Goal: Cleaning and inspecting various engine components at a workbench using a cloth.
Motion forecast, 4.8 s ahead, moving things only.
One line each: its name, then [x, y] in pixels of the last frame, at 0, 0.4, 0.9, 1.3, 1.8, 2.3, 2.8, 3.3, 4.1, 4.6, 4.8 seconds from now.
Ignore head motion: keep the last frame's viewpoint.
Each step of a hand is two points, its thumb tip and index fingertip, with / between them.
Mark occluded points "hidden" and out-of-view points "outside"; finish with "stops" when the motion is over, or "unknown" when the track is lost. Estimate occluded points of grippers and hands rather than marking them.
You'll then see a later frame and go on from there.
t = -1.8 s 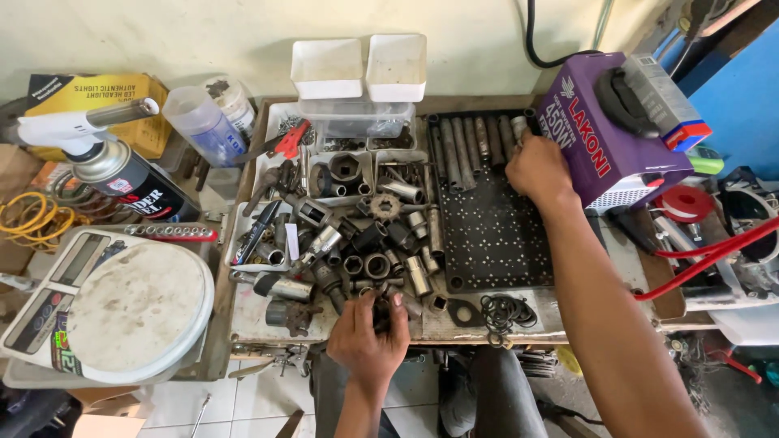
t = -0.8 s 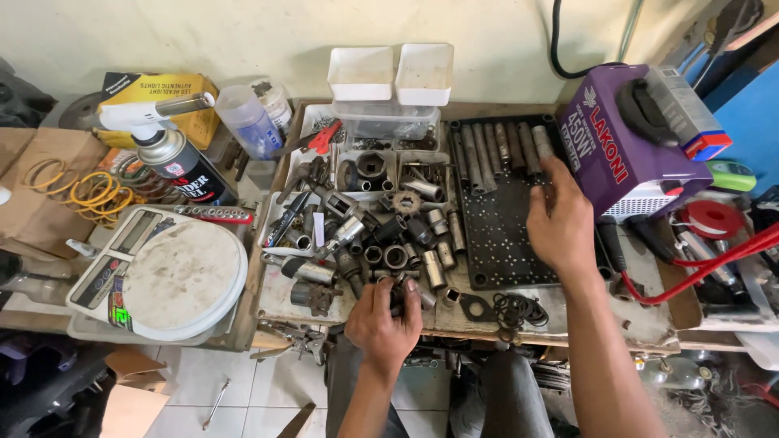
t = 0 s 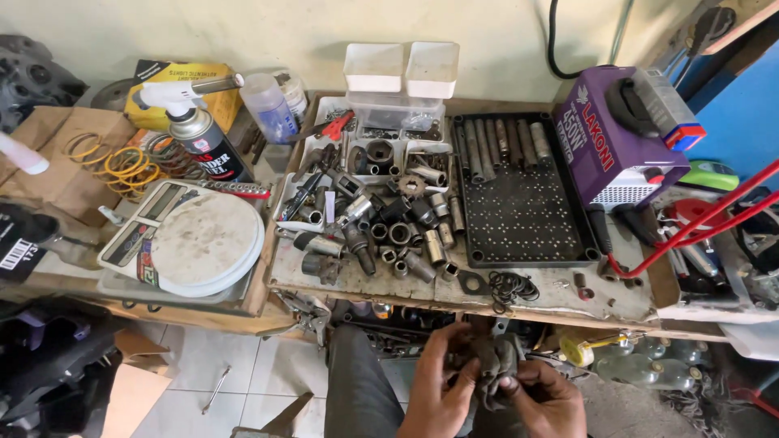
dark grey cloth: [491, 361] [489, 361] [525, 390] [544, 403] [540, 404] [531, 397] [528, 391] [527, 393] [527, 386] [480, 398] [471, 397]
steel impact driver: [360, 248] [360, 248] [360, 248] [360, 248] [349, 238] [325, 211] [309, 223] [308, 231] [306, 239] [433, 348] [439, 349]
left hand: [478, 366]/[473, 333] [475, 394]/[490, 367] [445, 335]/[443, 320] [373, 284]/[346, 261] [367, 256]/[351, 255] [318, 215]/[313, 198] [277, 226]/[283, 212] [269, 235]/[284, 216] [254, 240]/[271, 216] [392, 319]/[423, 311] [395, 319]/[428, 313]
right hand: [505, 384]/[511, 381] [506, 391]/[502, 348] [506, 395]/[517, 384] [524, 399]/[536, 393] [518, 399]/[528, 390] [511, 394]/[522, 387] [508, 391]/[518, 383] [504, 390]/[513, 386] [515, 381]/[521, 375] [461, 392]/[466, 357] [484, 379]/[467, 362]

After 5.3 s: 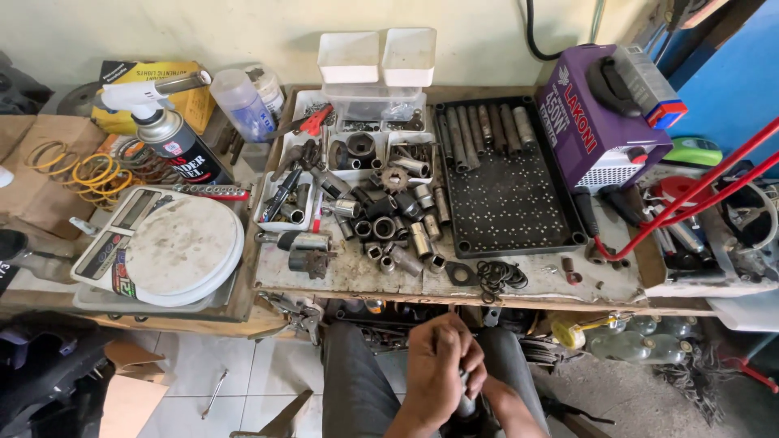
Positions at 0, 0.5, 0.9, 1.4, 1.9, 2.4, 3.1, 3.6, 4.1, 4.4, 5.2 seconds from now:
dark grey cloth: [474, 397] [485, 405] [492, 411] [472, 363] [520, 357] [545, 351] [507, 329] [510, 356] [527, 320] [529, 320] [622, 367]
steel impact driver: [464, 389] [473, 367] [459, 364] [477, 378] [494, 392] [493, 379] [472, 358] [467, 349] [462, 341] [463, 346] [490, 404]
left hand: [443, 326]/[460, 351] [504, 373]/[492, 368] [490, 360]/[473, 370] [472, 386]/[462, 374] [483, 403]/[477, 374] [493, 402]/[478, 384] [484, 367]/[483, 345] [477, 423]/[469, 415] [465, 371]/[459, 374] [465, 376]/[457, 377] [469, 424]/[461, 419]

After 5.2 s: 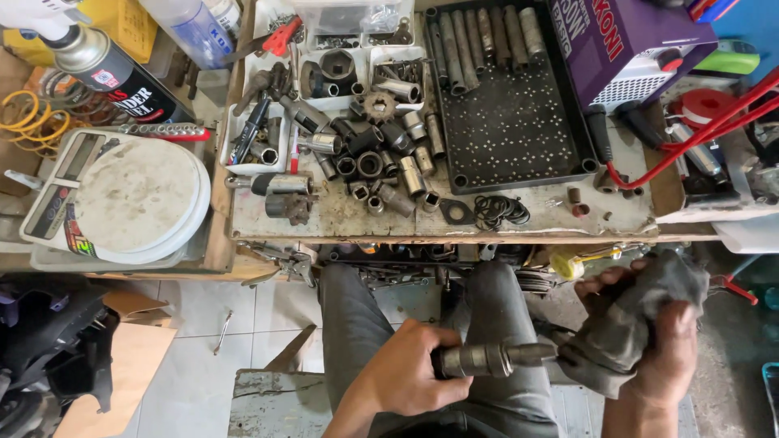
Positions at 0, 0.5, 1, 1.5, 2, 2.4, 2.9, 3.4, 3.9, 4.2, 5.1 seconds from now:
dark grey cloth: [633, 319] [590, 314] [549, 320] [556, 288] [525, 315] [516, 319] [506, 343] [522, 340] [466, 345] [469, 309] [474, 308]
steel impact driver: [487, 360] [482, 315] [495, 325] [485, 321] [467, 304] [476, 312] [447, 334] [391, 313] [434, 349] [460, 384] [444, 348]
left hand: [465, 382]/[456, 376] [465, 348]/[455, 347] [475, 366]/[473, 361] [481, 362]/[476, 358] [474, 343]/[472, 322] [484, 328]/[475, 330] [416, 295]/[443, 314] [346, 270]/[361, 278] [371, 278]/[401, 298] [481, 313]/[472, 303] [431, 289]/[434, 296]
right hand: [673, 310]/[632, 263] [570, 311]/[577, 280] [480, 338]/[525, 265] [516, 288]/[516, 265] [476, 325]/[491, 279] [494, 342]/[481, 330] [470, 360]/[467, 325] [513, 327]/[516, 293] [477, 316]/[449, 311] [508, 325]/[481, 268] [458, 403]/[460, 364]

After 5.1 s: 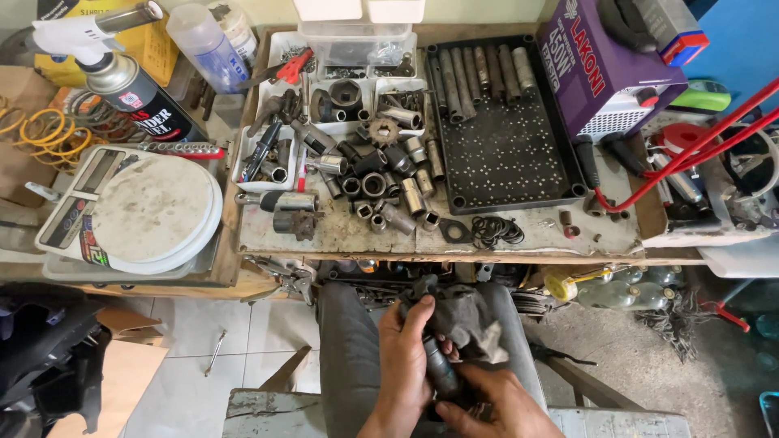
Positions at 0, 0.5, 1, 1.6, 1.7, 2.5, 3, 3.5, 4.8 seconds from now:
dark grey cloth: [466, 321] [366, 295] [362, 292] [373, 294] [374, 295] [378, 299] [383, 296] [386, 298] [545, 362]
steel impact driver: [437, 360] [500, 205] [453, 155] [453, 159] [452, 159] [450, 164] [449, 153] stops
left hand: [426, 301]/[428, 309] [349, 299]/[352, 295] [344, 298]/[348, 294] [358, 299]/[363, 296] [358, 300]/[362, 299] [363, 301]/[369, 300] [366, 301]/[370, 298] [370, 301]/[378, 293] [324, 254]/[317, 241]
right hand: [450, 416]/[452, 378] [503, 251]/[496, 258] [454, 179]/[481, 181] [454, 190]/[472, 174] [458, 191]/[471, 169] [470, 165]/[463, 163] [473, 184]/[466, 158] [481, 189]/[485, 162] [574, 333]/[542, 336]

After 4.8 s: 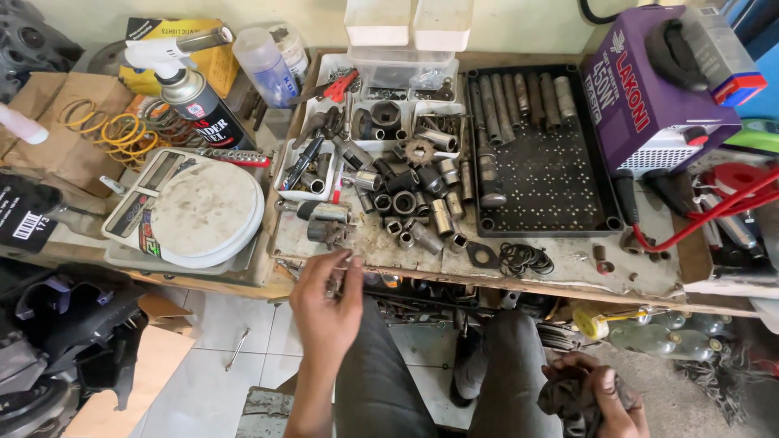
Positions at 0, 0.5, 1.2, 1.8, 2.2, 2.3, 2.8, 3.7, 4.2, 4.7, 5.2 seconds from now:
dark grey cloth: [577, 397] [548, 403] [573, 404] [471, 341] [491, 370] [484, 371] [542, 377] [549, 382] [552, 378] [503, 357] [547, 373]
left hand: [359, 265]/[353, 252] [311, 218]/[282, 223] [327, 252]/[318, 237] [484, 341]/[498, 336] [473, 338]/[492, 376] [458, 328]/[493, 335] [486, 298]/[490, 303] [431, 166]/[408, 153] [370, 155]/[372, 156] [486, 356]/[497, 347] [467, 304]/[471, 293]
right hand: [611, 369]/[574, 369] [551, 383]/[531, 383] [559, 384]/[555, 383] [505, 392]/[474, 322] [476, 422]/[494, 397] [470, 431]/[487, 381] [564, 383]/[560, 363] [566, 390]/[557, 378] [574, 389]/[569, 373] [505, 394]/[534, 388] [537, 382]/[546, 358]

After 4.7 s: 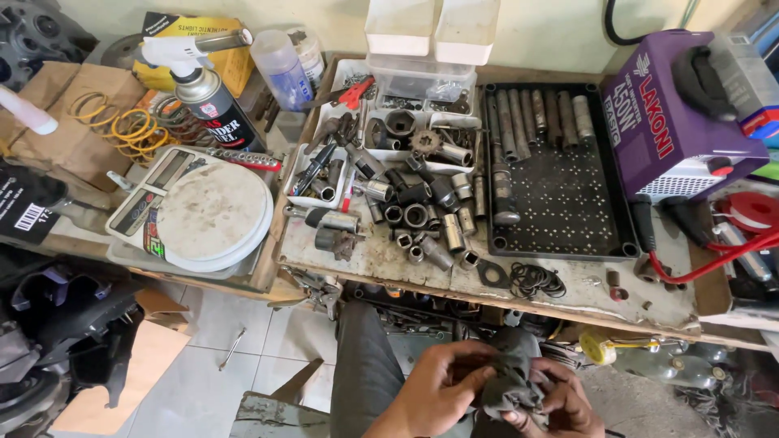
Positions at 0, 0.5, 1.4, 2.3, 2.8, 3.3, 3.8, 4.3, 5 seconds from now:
dark grey cloth: [509, 380] [551, 396] [554, 404] [536, 331] [526, 347] [524, 354] [541, 367] [538, 363] [486, 424]
dark deep socket: [413, 195] [413, 195] [405, 157] [505, 307] [515, 318] [481, 345] [499, 349] [506, 346] [469, 363]
left hand: [493, 379]/[504, 369] [476, 324]/[480, 313] [415, 163]/[414, 150] [504, 314]/[515, 292] [516, 329]/[523, 301] [509, 342]/[518, 324] [513, 368]/[520, 325] [492, 332]/[493, 339] [434, 288]/[442, 337]
right hand: [508, 417]/[538, 413] [540, 405]/[550, 380] [550, 411]/[556, 389] [533, 328]/[533, 323] [550, 319]/[523, 311] [519, 366]/[516, 335] [512, 372]/[520, 348] [523, 377]/[524, 359] [481, 417]/[477, 375]

